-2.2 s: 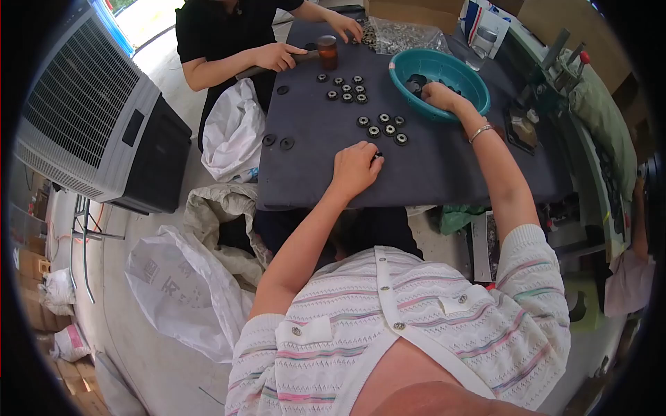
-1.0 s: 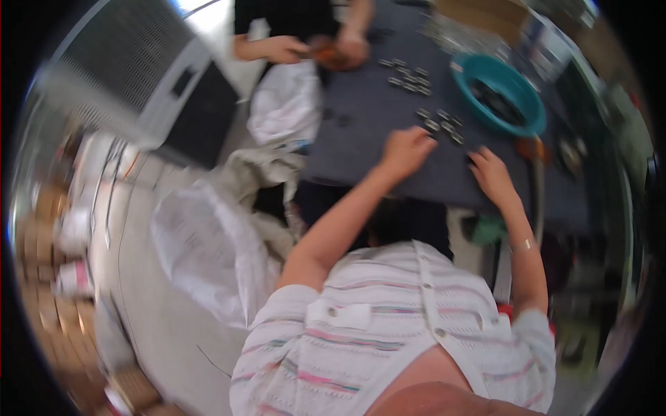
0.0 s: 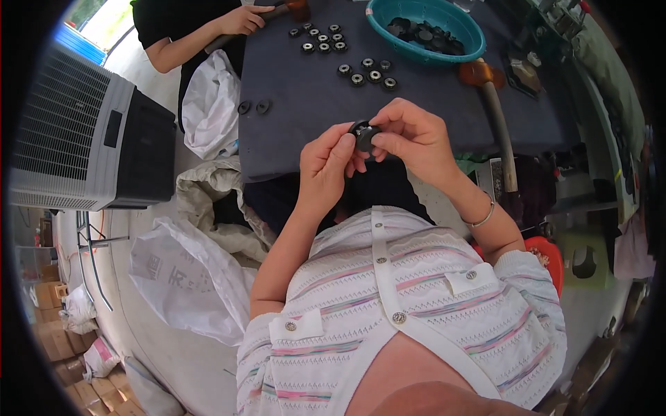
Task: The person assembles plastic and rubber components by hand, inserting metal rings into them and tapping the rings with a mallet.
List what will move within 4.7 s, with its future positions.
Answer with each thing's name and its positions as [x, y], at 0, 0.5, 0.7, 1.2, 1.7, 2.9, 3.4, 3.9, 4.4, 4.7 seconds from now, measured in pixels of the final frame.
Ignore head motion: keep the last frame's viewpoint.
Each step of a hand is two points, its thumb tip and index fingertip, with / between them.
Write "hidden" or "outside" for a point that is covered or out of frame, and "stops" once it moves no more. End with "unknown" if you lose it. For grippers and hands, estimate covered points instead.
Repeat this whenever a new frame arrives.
black wheel with metal ring: [359, 130] [361, 159] [364, 178] [386, 225] [359, 202] hidden hidden hidden hidden hidden
black wheel with metal ring: [357, 79] [357, 79] [357, 79] [357, 79] [357, 79] [358, 80] [365, 102] stops
black plastic disc: [245, 107] [245, 107] [245, 107] [245, 107] [245, 107] [245, 107] [243, 106] [242, 105] [261, 92] [357, 94]
black plastic disc: [263, 106] [263, 106] [263, 106] [263, 106] [263, 106] [263, 106] [264, 104] [264, 103] [319, 100] [364, 101]
round black cap: [367, 138] [367, 166] [368, 187] [393, 230] [367, 205] hidden hidden hidden hidden hidden
left hand: [350, 135]/[364, 127] [371, 172]/[363, 158] [372, 193]/[351, 181] [393, 227]/[352, 228] [378, 205]/[337, 205] [356, 96]/[355, 83] [262, 97]/[254, 89] [248, 102]/[237, 103] [266, 90]/[265, 86] [350, 95]/[356, 78]
right hand: [377, 139]/[372, 125] [378, 169]/[366, 141] [378, 192]/[369, 167] [398, 237]/[388, 214] [371, 207]/[354, 186] [416, 49]/[415, 45] [415, 41]/[414, 36] [269, 110]/[263, 95] [283, 88]/[284, 98] [365, 77]/[356, 87]

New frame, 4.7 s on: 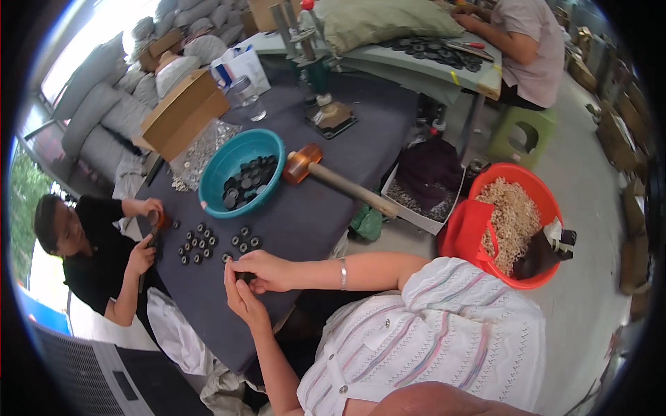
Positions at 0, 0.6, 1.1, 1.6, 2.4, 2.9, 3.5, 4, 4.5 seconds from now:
black wheel with metal ring: [254, 270] [254, 270] [254, 270] [254, 269] [263, 272] [244, 277] [257, 300] [258, 314] [279, 342]
black plastic disc: [240, 277] [432, 40] hidden hidden hidden hidden hidden hidden hidden
black plastic disc: [247, 278] [434, 38] hidden hidden hidden hidden hidden hidden hidden
round black cap: hidden hidden hidden hidden hidden [244, 245] [268, 294] [269, 311] [291, 339]
left hand: [239, 278]/[233, 262] [233, 275]/[229, 268] [235, 272]/[231, 266] [255, 270]/[244, 266] [269, 271]/[262, 273] [250, 275]/[249, 272] [262, 303]/[261, 290] [274, 313]/[263, 310] [297, 339]/[279, 352]
right hand: [235, 260]/[237, 271] [450, 22]/[434, 25] [430, 25]/[418, 27] [265, 210]/[257, 207] [236, 192]/[231, 192] [249, 241]/[242, 240] [274, 291]/[265, 285] [274, 310]/[262, 304] [294, 343]/[279, 332]

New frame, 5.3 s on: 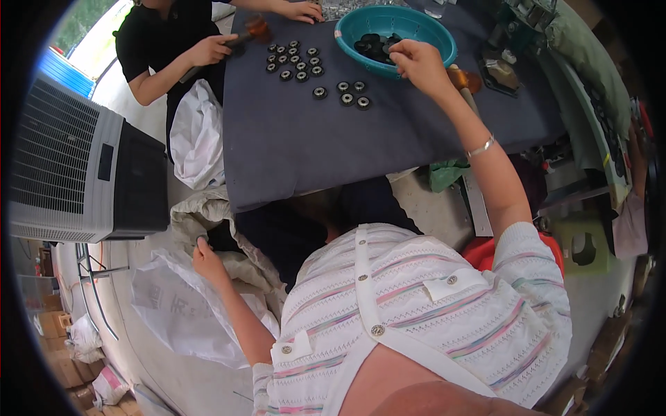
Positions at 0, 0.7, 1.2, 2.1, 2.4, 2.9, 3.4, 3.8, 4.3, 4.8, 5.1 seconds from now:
black wheel with metal ring: [319, 93] [319, 93] [328, 97] [344, 165] [343, 184] [357, 225] [350, 223] [326, 223] hidden hidden hidden
round black cap: hidden hidden [381, 49] [350, 171] [349, 190] [364, 229] [357, 224] [333, 222] hidden hidden hidden
left hand: [199, 239]/[208, 246] [313, 96]/[312, 86] [326, 104]/[320, 104] [355, 176]/[350, 164] [355, 200]/[337, 187] [368, 231]/[331, 236] [364, 227]/[325, 232] [345, 226]/[310, 236] [201, 238]/[216, 241] [322, 124]/[326, 111] [351, 105]/[350, 95]
right hand: [392, 55]/[390, 51] [381, 53]/[379, 48] [383, 53]/[378, 44] [361, 166]/[350, 145] [359, 190]/[344, 171] [369, 237]/[355, 211] [364, 222]/[347, 213] [337, 211]/[327, 210] [348, 142]/[338, 140] [389, 59]/[384, 54] [388, 64]/[385, 60]

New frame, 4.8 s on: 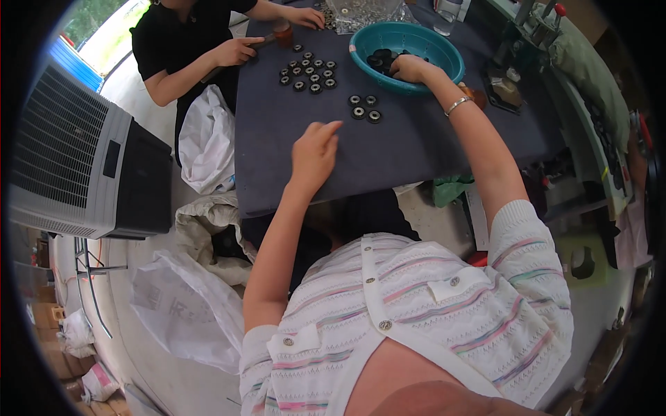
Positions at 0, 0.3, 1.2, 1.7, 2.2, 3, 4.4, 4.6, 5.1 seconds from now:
black wheel with metal ring: [358, 112] [360, 111] [347, 154] [347, 171] [353, 175] [359, 205] hidden hidden hidden
round black cap: hidden hidden [375, 130] [360, 178] [361, 183] [364, 211] hidden hidden hidden
left hand: [333, 135]/[337, 123] [361, 119]/[360, 109] [351, 148]/[350, 145] [349, 171]/[351, 167] [346, 177]/[354, 168] [367, 214]/[354, 202] [222, 215]/[229, 210] [319, 150]/[320, 140] [376, 130]/[374, 118]
right hand: [398, 74]/[393, 69] [397, 79]/[394, 75] [384, 126]/[377, 126] [371, 174]/[367, 172] [375, 180]/[368, 174] [373, 213]/[364, 193] [402, 126]/[393, 121] [415, 77]/[409, 73] [402, 82]/[401, 75]

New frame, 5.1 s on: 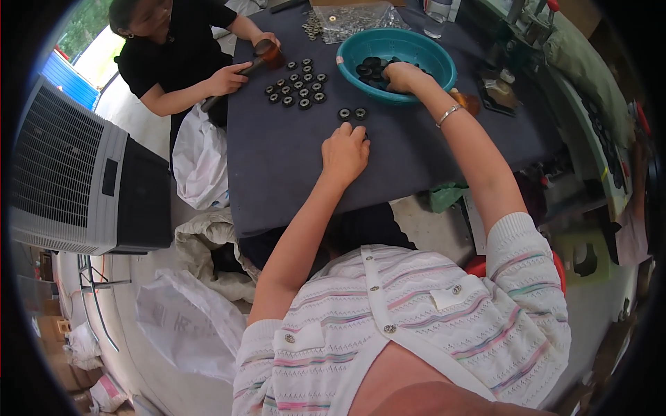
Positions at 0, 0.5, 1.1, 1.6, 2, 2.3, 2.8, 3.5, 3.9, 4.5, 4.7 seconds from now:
black wheel with metal ring: [362, 134] [359, 141] [362, 152] [359, 183] [358, 206] [353, 242] [359, 263] hidden hidden hidden hidden
black wheel with metal ring: [344, 113] [344, 113] [344, 113] [344, 113] [344, 113] [344, 113] [344, 113] [344, 113] [344, 113] [350, 123] [352, 137]
round black cap: hidden [380, 79] [394, 144] [367, 187] [363, 210] [362, 246] [370, 261] hidden hidden hidden hidden
round black cap: hidden hidden hidden hidden hidden hidden hidden hidden hidden [375, 117] [372, 144]
left hand: [367, 143]/[364, 131] [358, 133]/[355, 124] [362, 155]/[354, 152] [355, 186]/[358, 181] [363, 215]/[354, 202] [364, 250]/[341, 247] [371, 261]/[340, 265] [193, 258]/[206, 264] [301, 148]/[300, 137] [349, 123]/[341, 123] [353, 142]/[349, 141]
right hand: [392, 91]/[391, 83] [387, 89]/[382, 79] [394, 151]/[395, 144] [375, 188]/[371, 177] [372, 206]/[364, 186] [367, 254]/[358, 227] [379, 259]/[360, 251] [390, 68]/[387, 63] [391, 79]/[386, 74] [383, 117]/[378, 110] [380, 144]/[376, 137]

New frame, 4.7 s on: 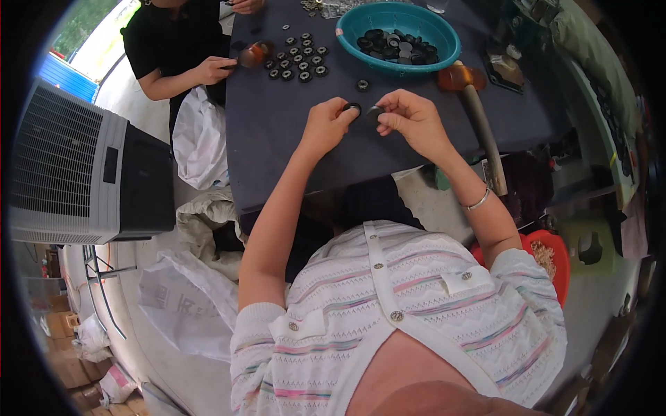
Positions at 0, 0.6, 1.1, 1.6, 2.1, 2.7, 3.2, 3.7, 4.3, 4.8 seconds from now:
black wheel with metal ring: [353, 109] [367, 159] [372, 217] [371, 229] [206, 250] hidden hidden hidden hidden hidden
black wheel with metal ring: [362, 84] [362, 84] [362, 84] [362, 84] [362, 84] [362, 84] [371, 96] [377, 108] [374, 171] [364, 240]
round black cap: [374, 115] [375, 165] [378, 224] [377, 234] [207, 251] hidden hidden hidden hidden hidden
round black cap: hidden hidden hidden hidden hidden hidden [403, 68] [387, 118] [381, 179] [373, 248]
left hand: [354, 114]/[350, 114] [375, 173]/[369, 156] [372, 227]/[350, 220] [376, 232]/[352, 224] [200, 250]/[214, 248] [325, 110]/[327, 103] [368, 97]/[359, 94] [371, 116]/[365, 124] [383, 189]/[356, 188] [369, 244]/[338, 245]
right hand: [382, 115]/[377, 108] [386, 162]/[384, 145] [379, 231]/[370, 201] [391, 232]/[369, 215] [409, 52]/[406, 49] [389, 53]/[389, 49] [403, 71]/[400, 60] [394, 118]/[390, 107] [390, 180]/[384, 154] [379, 256]/[363, 222]

